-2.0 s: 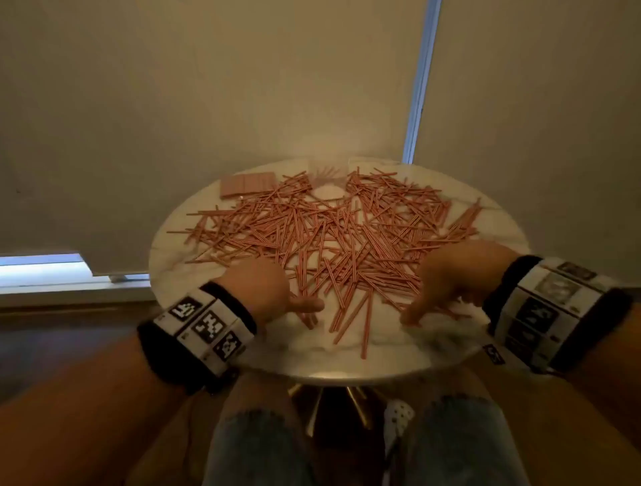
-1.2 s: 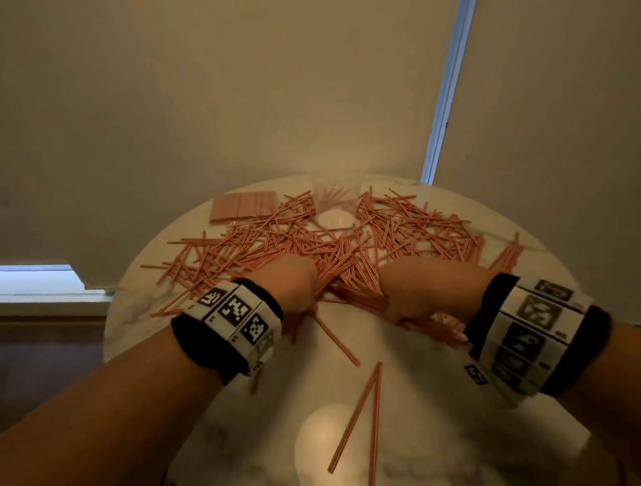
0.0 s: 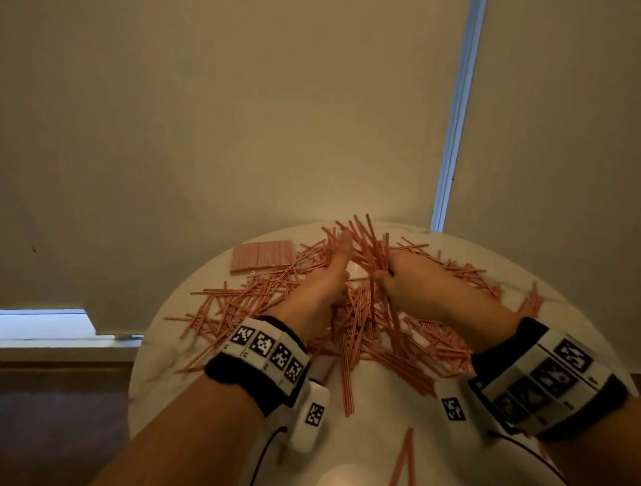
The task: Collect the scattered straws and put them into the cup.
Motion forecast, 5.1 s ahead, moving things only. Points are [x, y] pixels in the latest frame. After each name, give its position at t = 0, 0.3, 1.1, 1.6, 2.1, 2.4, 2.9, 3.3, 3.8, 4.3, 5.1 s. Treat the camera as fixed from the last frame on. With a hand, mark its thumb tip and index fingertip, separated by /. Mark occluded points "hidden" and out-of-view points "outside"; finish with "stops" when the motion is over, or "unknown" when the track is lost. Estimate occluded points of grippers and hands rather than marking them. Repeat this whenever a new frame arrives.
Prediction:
bunch of red straws: [373, 269] [326, 246] [352, 228] [324, 215] [363, 248] [363, 257] [367, 246] [359, 242] [373, 229] [374, 208] [366, 258]
left hand: [355, 235]/[359, 280] [334, 238]/[340, 245] [354, 226]/[366, 234] [331, 201]/[333, 223] [385, 257]/[372, 273] [388, 276]/[385, 266] [390, 256]/[366, 211] [352, 210]/[356, 229] [330, 205]/[333, 225] [379, 243]/[340, 222] [380, 268]/[328, 225]
right hand: [371, 271]/[371, 274] [335, 283]/[336, 285] [361, 231]/[356, 234] [337, 275]/[335, 270] [364, 208]/[353, 223] [355, 243]/[356, 250] [371, 231]/[386, 252] [366, 221]/[375, 249] [381, 211]/[397, 241] [375, 193]/[392, 205] [359, 239]/[371, 236]

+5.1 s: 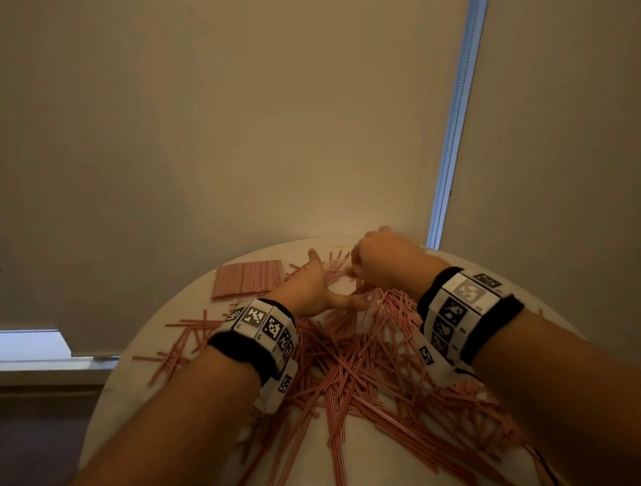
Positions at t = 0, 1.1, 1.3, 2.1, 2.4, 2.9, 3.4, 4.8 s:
bunch of red straws: [353, 296] [334, 317] [334, 317] [334, 317] [334, 317] [334, 317] hidden hidden
bunch of red straws: hidden hidden hidden [348, 303] [319, 310] [276, 310] [271, 316] [298, 297]
left hand: [368, 303]/[313, 250] [303, 364]/[288, 358] [297, 363]/[283, 362] [281, 326]/[293, 318] [318, 261]/[350, 300] [266, 275]/[289, 300] [270, 257]/[291, 286] [322, 282]/[316, 311]
right hand: [345, 268]/[360, 264] [376, 376]/[376, 367] [383, 358]/[380, 363] [364, 332]/[356, 320] [326, 327]/[319, 305] [315, 350]/[304, 338] [324, 303]/[316, 311] [341, 265]/[341, 258]

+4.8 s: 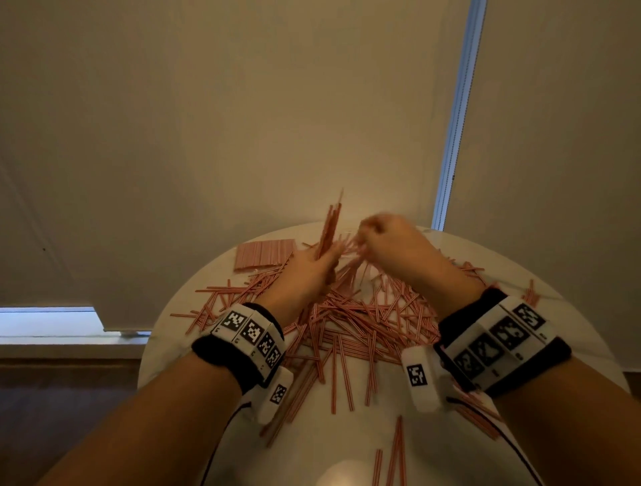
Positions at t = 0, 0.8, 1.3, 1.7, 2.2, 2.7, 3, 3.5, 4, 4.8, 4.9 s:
bunch of red straws: [322, 253] [346, 262] [349, 243] [367, 232] [352, 258] [354, 271] stops
left hand: [342, 241]/[337, 266] [372, 292]/[358, 238] [341, 225]/[340, 242] [368, 219]/[334, 219] [379, 253]/[333, 226] [368, 259]/[345, 247] outside/[365, 466] [339, 390]/[329, 389] [339, 377]/[332, 377] [310, 304]/[329, 311] [310, 299]/[328, 305]
right hand: [358, 227]/[358, 224] [340, 248]/[354, 265] [347, 213]/[360, 233] [366, 207]/[384, 215] [353, 247]/[363, 247] [367, 246]/[390, 246] [408, 358]/[444, 350] [427, 388]/[452, 371] [414, 358]/[417, 352] [390, 286]/[395, 302] [391, 273]/[397, 290]

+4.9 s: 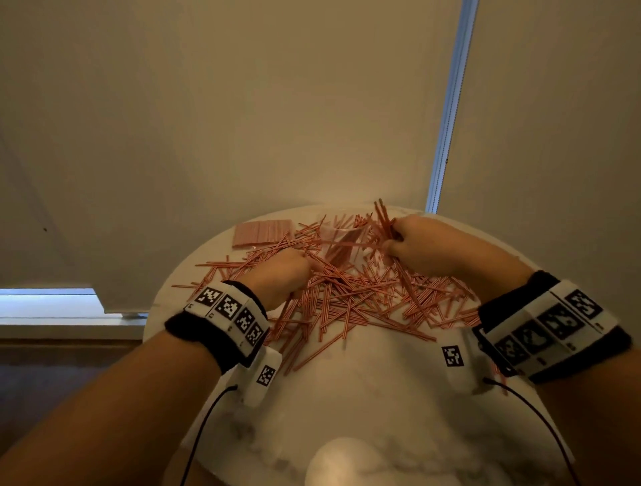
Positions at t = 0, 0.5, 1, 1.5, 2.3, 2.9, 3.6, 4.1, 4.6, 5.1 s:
bunch of red straws: [393, 246] [342, 246] [300, 232] [325, 246] [315, 220] [325, 204] [344, 216] [356, 196] [348, 233] [342, 235]
left hand: [304, 266]/[321, 273] [347, 196]/[366, 242] [293, 206]/[306, 225] [331, 207]/[342, 226] [292, 186]/[308, 195] [314, 175]/[326, 192] [335, 193]/[332, 215] [341, 182]/[328, 192] [357, 241]/[328, 205] [328, 294]/[291, 289]
right hand: [380, 241]/[385, 255] [345, 245]/[343, 252] [323, 257]/[329, 242] [347, 206]/[343, 205] [335, 262]/[337, 267] [331, 236]/[328, 235] [343, 224]/[348, 229] [365, 184]/[365, 193] [346, 216]/[353, 220] [341, 271]/[359, 270]

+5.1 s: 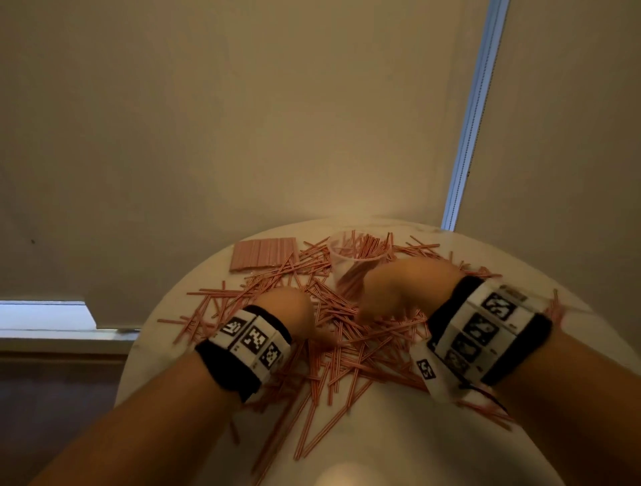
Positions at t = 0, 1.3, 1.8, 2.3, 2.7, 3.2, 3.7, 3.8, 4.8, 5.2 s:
bunch of red straws: hidden [375, 278] [337, 267] [307, 257] [305, 244] [325, 237] [325, 223] [324, 225] [358, 240] [373, 231]
left hand: [335, 338]/[292, 332] [294, 278]/[307, 277] [344, 243]/[353, 264] [291, 225]/[307, 238] [284, 205]/[297, 218] [320, 200]/[335, 213] [320, 201]/[334, 209] [314, 195]/[326, 202] [372, 267]/[366, 250] [343, 191]/[337, 202]
right hand: [352, 313]/[372, 310] [367, 287]/[373, 301] [335, 283]/[338, 284] [323, 294]/[332, 290] [322, 285]/[325, 287] [356, 222]/[356, 231] [332, 247]/[344, 264] [336, 277]/[349, 281] [355, 238]/[364, 254] [400, 207]/[416, 237]

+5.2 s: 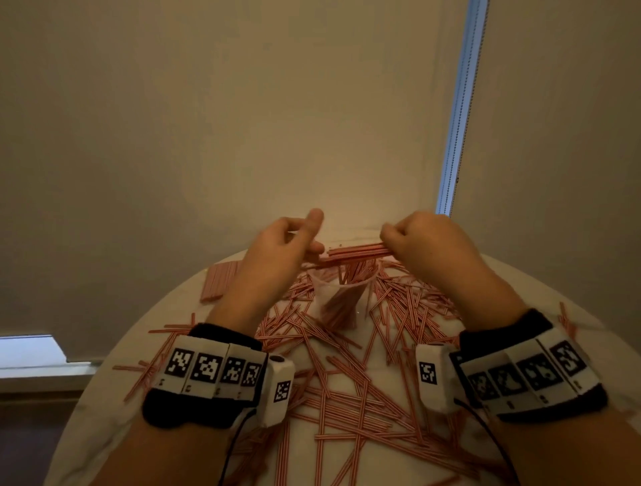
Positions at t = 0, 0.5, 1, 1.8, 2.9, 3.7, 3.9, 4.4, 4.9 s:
bunch of red straws: [358, 253] [335, 248] [348, 259] [346, 286] [346, 286] [346, 286] [346, 286] hidden hidden
bunch of red straws: hidden hidden hidden hidden hidden [362, 368] [371, 348] [313, 292] [274, 267]
left hand: [319, 210]/[314, 221] [317, 224]/[312, 245] [373, 295]/[326, 248] [335, 326]/[309, 295] [295, 435]/[286, 406] [275, 339]/[293, 341] [281, 307]/[290, 315] [308, 257]/[328, 270] [253, 228]/[273, 241]
right hand: [386, 223]/[406, 257] [334, 220]/[347, 246] [342, 227]/[364, 240] [337, 246]/[351, 242] [343, 442]/[366, 415] [364, 377]/[368, 388] [360, 349]/[362, 358] [310, 293]/[302, 296] [302, 314]/[299, 307]

